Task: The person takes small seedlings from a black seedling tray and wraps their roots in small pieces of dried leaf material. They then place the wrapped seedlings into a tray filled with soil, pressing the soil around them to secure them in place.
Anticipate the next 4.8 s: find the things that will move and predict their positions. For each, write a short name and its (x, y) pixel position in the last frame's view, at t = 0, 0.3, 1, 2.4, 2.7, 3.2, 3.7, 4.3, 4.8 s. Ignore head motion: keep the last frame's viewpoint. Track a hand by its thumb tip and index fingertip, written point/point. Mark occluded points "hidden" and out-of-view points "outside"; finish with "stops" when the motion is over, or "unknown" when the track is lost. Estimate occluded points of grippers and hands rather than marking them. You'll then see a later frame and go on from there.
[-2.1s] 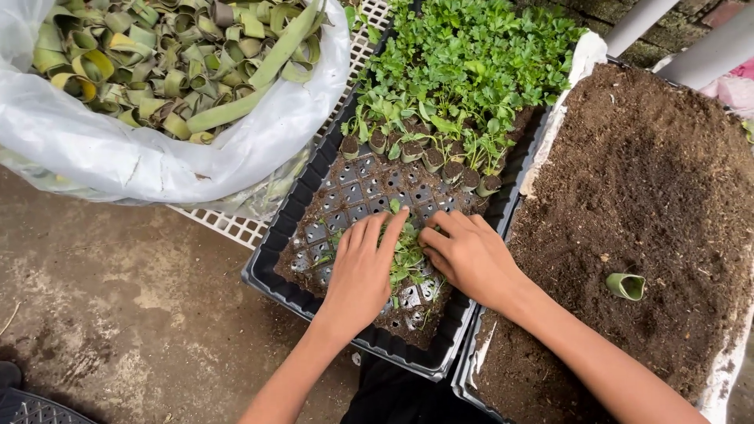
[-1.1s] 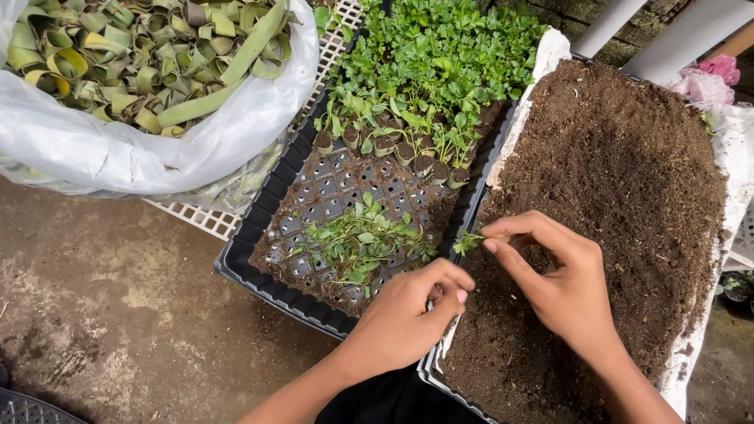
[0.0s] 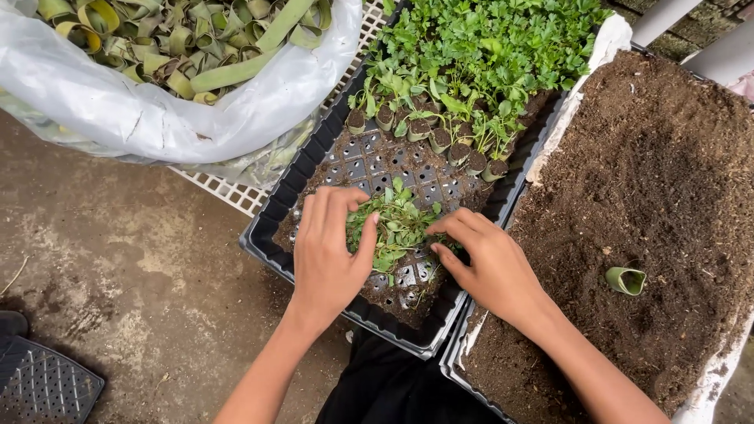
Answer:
broad-leaved seedling: hidden hidden hidden hidden hidden hidden (428, 222) (441, 225) (473, 240)
bunch of loose seedlings: (395, 226) (386, 225) (358, 229) (390, 237) (407, 239) (408, 240) (413, 250) (421, 253) (413, 243)
left hand: (368, 213)/(368, 208) (360, 233)/(363, 235) (342, 220)/(356, 210) (384, 249)/(371, 197) (394, 249)/(405, 219) (383, 235)/(385, 225) (417, 229)/(431, 209) (408, 229)/(422, 187) (369, 218)/(383, 182)
right hand: (439, 247)/(430, 237) (428, 243)/(414, 234) (380, 229)/(366, 210) (417, 236)/(409, 230) (429, 227)/(419, 223) (446, 223)/(436, 216) (436, 245)/(426, 233) (457, 232)/(450, 235) (489, 249)/(479, 256)

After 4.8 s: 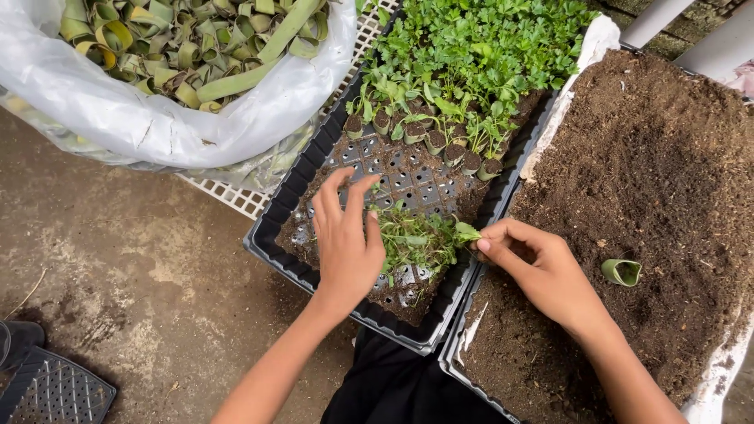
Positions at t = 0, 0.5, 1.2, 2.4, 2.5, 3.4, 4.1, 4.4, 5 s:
broad-leaved seedling: (467, 233) (570, 246) (617, 259) (703, 249) (708, 249) (677, 255) (651, 247) (643, 250) (631, 249)
left hand: (365, 215)/(378, 179) (577, 270)/(578, 260) (638, 274)/(647, 247) (707, 262)/(738, 248) (714, 261)/(745, 247) (671, 262)/(704, 243) (648, 258)/(678, 234) (636, 265)/(670, 238) (624, 264)/(660, 238)
right hand: (482, 241)/(473, 249) (583, 268)/(576, 268) (619, 298)/(620, 274) (735, 288)/(734, 275) (736, 287)/(735, 275) (678, 270)/(680, 246) (649, 284)/(660, 247) (661, 284)/(660, 264) (645, 291)/(660, 254)

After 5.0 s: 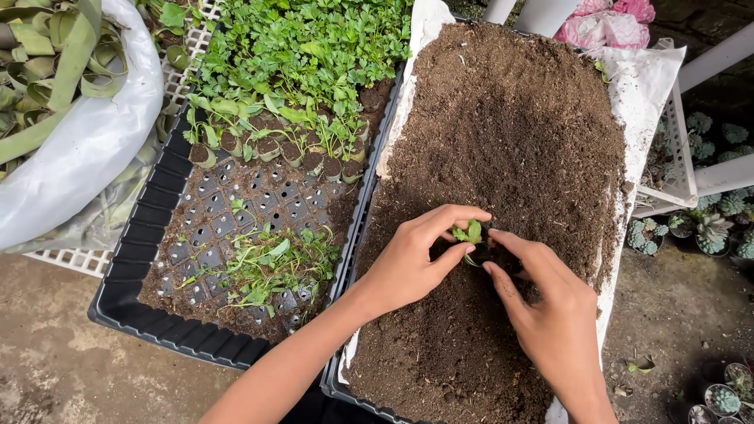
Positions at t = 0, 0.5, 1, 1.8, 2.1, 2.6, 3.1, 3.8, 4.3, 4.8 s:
left hand: (468, 250)/(488, 218) (470, 248)/(488, 222) (469, 246)/(487, 219) (468, 246)/(487, 222) (468, 247)/(486, 219) (473, 255)/(498, 218) (476, 251)/(491, 238) (472, 245)/(484, 239) stops
right hand: (489, 273)/(492, 234) (497, 278)/(490, 246) (468, 291)/(481, 249) (482, 278)/(477, 252) (506, 263)/(503, 230) (510, 262)/(503, 243) (492, 273)/(485, 252) (493, 295)/(500, 254) (474, 292)/(484, 251) (468, 298)/(475, 256)

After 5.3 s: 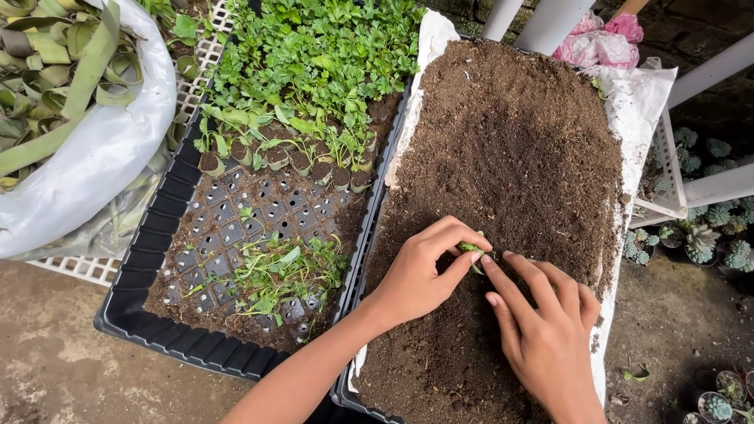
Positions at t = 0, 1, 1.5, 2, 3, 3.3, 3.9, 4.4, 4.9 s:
left hand: (474, 253)/(486, 249) (469, 259)/(479, 247) (472, 255)/(477, 251) (471, 255)/(477, 253) (453, 256)/(482, 228) (440, 252)/(479, 229) (434, 247)/(474, 233) (471, 259)/(491, 248) (468, 257)/(477, 246)
right hand: (491, 298)/(489, 262) (512, 272)/(505, 251) (498, 282)/(491, 256) (518, 292)/(499, 255) (486, 299)/(496, 256) (482, 296)/(488, 260) (484, 300)/(489, 264) (514, 279)/(511, 262) (509, 288)/(505, 255)

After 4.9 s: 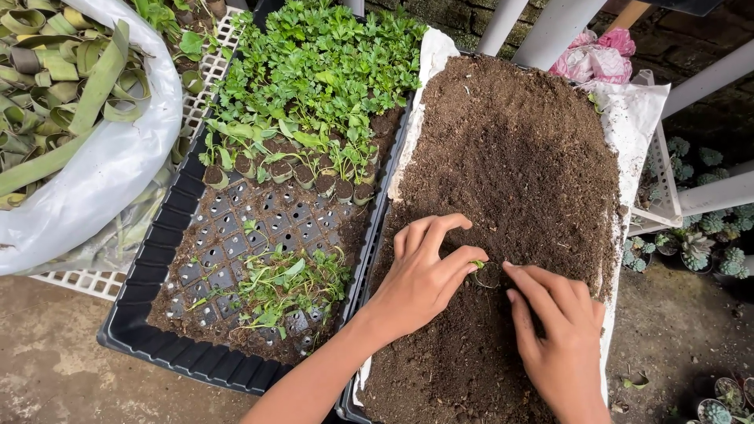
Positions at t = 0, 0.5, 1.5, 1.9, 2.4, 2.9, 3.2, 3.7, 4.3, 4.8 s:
green rolled leaf tube: (487, 276) (487, 276) (487, 276) (486, 277) (452, 265) (276, 216) (232, 193) (232, 188) (229, 184) (229, 182)
broad-leaved seedling: (477, 263) (479, 263) (479, 261) (477, 261) (444, 244) (253, 200) (212, 175) (212, 164) (207, 161) (206, 157)
left hand: (470, 268)/(479, 256) (470, 264)/(479, 256) (470, 261)/(478, 248) (463, 258)/(476, 249) (400, 229)/(414, 224) (211, 231)/(233, 217) (204, 207)/(202, 174) (207, 188)/(205, 148) (203, 186)/(201, 144) (201, 191)/(195, 142)
right hand: (511, 298)/(507, 266) (492, 308)/(488, 273) (489, 305)/(506, 258) (484, 295)/(492, 262) (447, 279)/(462, 250) (279, 225)/(282, 203) (235, 203)/(241, 183) (237, 198)/(245, 179) (241, 201)/(244, 177) (244, 194)/(246, 173)

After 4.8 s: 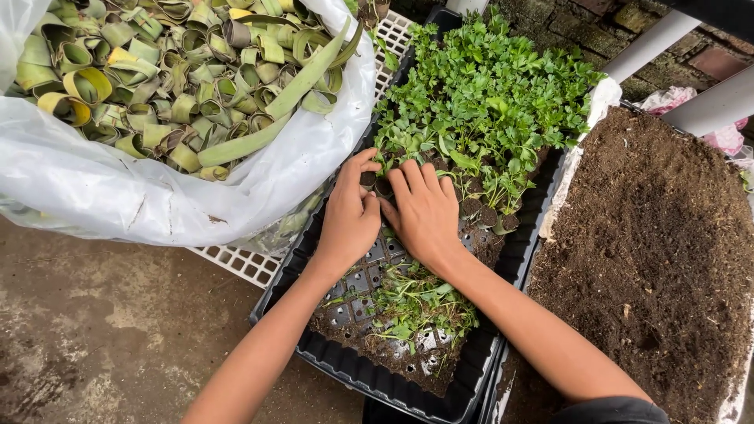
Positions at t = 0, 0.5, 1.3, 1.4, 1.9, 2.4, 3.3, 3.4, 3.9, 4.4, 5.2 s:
small pale green leaf roll: hidden hidden hidden hidden hidden hidden (368, 171) (353, 163) (264, 37) hidden hidden
long green leaf strip: (277, 118) (277, 118) (277, 118) (276, 125) (285, 141) (276, 130) (283, 113) stops
left hand: (366, 196)/(376, 148) (364, 196)/(375, 151) (240, 111)/(245, 77) (217, 106)/(205, 66) (204, 95)/(215, 67) (227, 100)/(238, 84) (223, 117)/(267, 88) (198, 116)/(213, 84) (209, 53)/(217, 28) (242, 51)/(239, 50) (205, 30)/(208, 47)
right hand: (383, 202)/(394, 183) (385, 204)/(404, 184) (306, 120)/(295, 101) (282, 92)/(264, 79) (259, 73)/(256, 69) (264, 66)/(267, 67) (381, 170)/(364, 170) (368, 161)/(355, 157) (273, 42)/(259, 33) (269, 36)/(267, 29) (267, 5)/outside

